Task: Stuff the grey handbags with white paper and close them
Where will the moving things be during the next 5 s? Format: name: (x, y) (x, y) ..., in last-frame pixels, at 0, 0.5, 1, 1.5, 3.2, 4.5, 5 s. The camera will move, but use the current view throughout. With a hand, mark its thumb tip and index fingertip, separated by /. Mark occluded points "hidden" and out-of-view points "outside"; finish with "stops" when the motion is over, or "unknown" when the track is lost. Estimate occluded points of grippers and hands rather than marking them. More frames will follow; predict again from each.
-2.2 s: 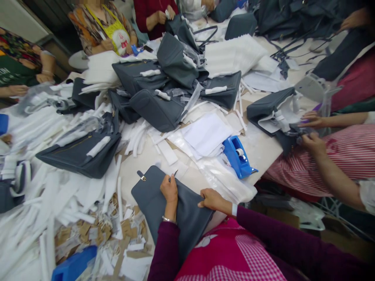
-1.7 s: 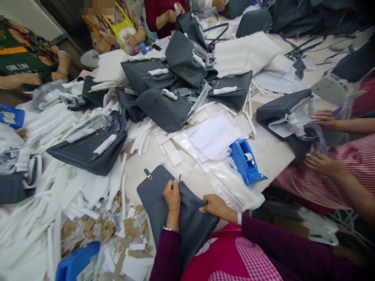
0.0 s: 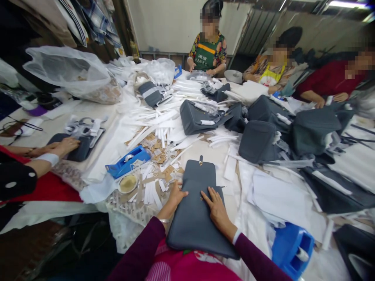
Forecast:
grey flap handbag with gold clasp: (199, 209) (199, 207) (201, 206) (202, 207) (218, 211) stops
right hand: (213, 205)/(203, 193) (199, 203)/(195, 190) (195, 208)/(192, 192) (196, 207)/(195, 189) outside unknown

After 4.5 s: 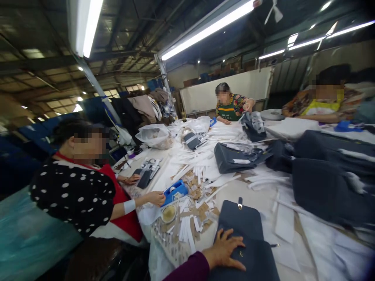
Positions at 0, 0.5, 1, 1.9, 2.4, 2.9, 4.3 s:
thin white paper sheet: (334, 250) (334, 250) (334, 250) outside outside outside outside
left hand: (249, 274)/(248, 246) (248, 263)/(249, 244) unknown

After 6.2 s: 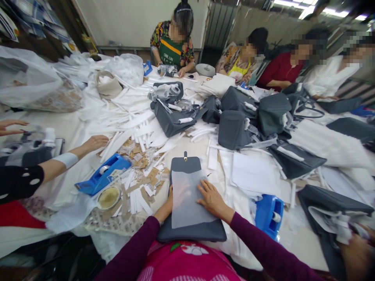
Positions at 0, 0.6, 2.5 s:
left hand: (184, 194)/(185, 186) (180, 184)/(179, 184) unknown

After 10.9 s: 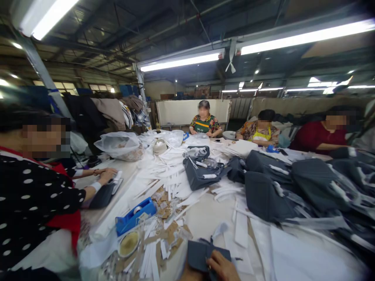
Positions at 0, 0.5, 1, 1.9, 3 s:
grey flap handbag with gold clasp: (208, 264) outside outside outside outside
right hand: (211, 271)/(207, 269) (215, 269)/(211, 268) (210, 276)/(212, 276) (213, 280)/outside outside

